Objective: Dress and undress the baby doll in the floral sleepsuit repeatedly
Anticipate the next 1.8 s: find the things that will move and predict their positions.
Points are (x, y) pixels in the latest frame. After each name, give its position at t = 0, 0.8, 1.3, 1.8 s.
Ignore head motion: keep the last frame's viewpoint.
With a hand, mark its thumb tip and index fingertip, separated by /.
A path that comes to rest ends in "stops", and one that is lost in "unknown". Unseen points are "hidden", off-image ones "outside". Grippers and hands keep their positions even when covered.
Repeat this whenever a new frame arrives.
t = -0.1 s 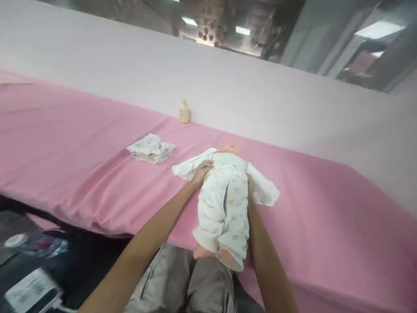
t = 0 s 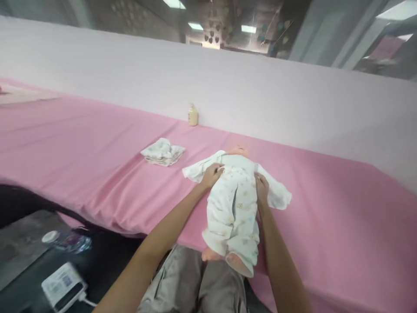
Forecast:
left hand: (222, 169)/(218, 174) (208, 163)/(205, 162) (243, 184)/(248, 181) (241, 207)/(245, 193)

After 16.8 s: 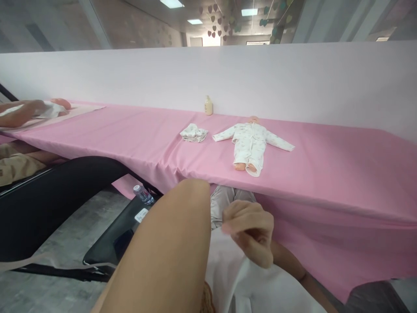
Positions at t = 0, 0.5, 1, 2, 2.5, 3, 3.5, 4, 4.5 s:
clear plastic water bottle: (145, 197) (145, 197) (145, 197) (146, 195) (140, 177) (231, 171) (259, 179) (260, 182) (258, 194)
white bottle cap: (137, 188) (137, 188) (137, 188) hidden hidden (200, 159) (218, 180) (231, 192) (232, 197)
right hand: (235, 230)/(221, 229) (229, 235)/(216, 236) (236, 219)/(237, 224) (239, 209)/(237, 209) (240, 214)/(237, 213) (244, 190)/(238, 178) (275, 192)/(285, 167) (282, 174)/(286, 174) (278, 180)/(279, 197)

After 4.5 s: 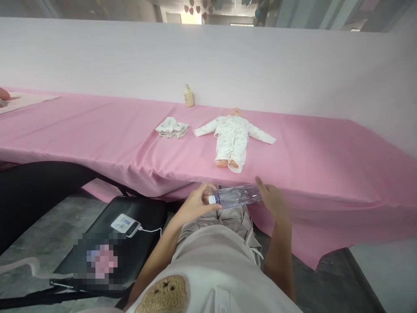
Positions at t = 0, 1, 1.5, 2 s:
clear plastic water bottle: (236, 197) (196, 215) (200, 220) (202, 224)
white bottle cap: (212, 199) (193, 190) hidden hidden
left hand: (221, 208)/(216, 192) (195, 201)/(196, 192) unknown
right hand: (257, 178)/(259, 195) (216, 228)/(214, 216) unknown

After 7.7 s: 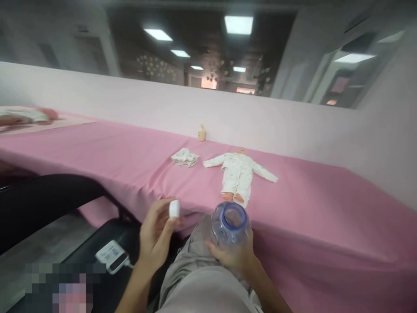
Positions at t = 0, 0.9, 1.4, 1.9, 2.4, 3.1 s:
white bottle cap: (175, 209) (190, 212) (195, 214) (199, 213) (195, 213) (191, 219)
left hand: (173, 217)/(173, 200) (189, 218)/(192, 201) (189, 218)/(197, 202) (196, 220)/(196, 198) (199, 221)/(194, 195) (199, 226)/(200, 198)

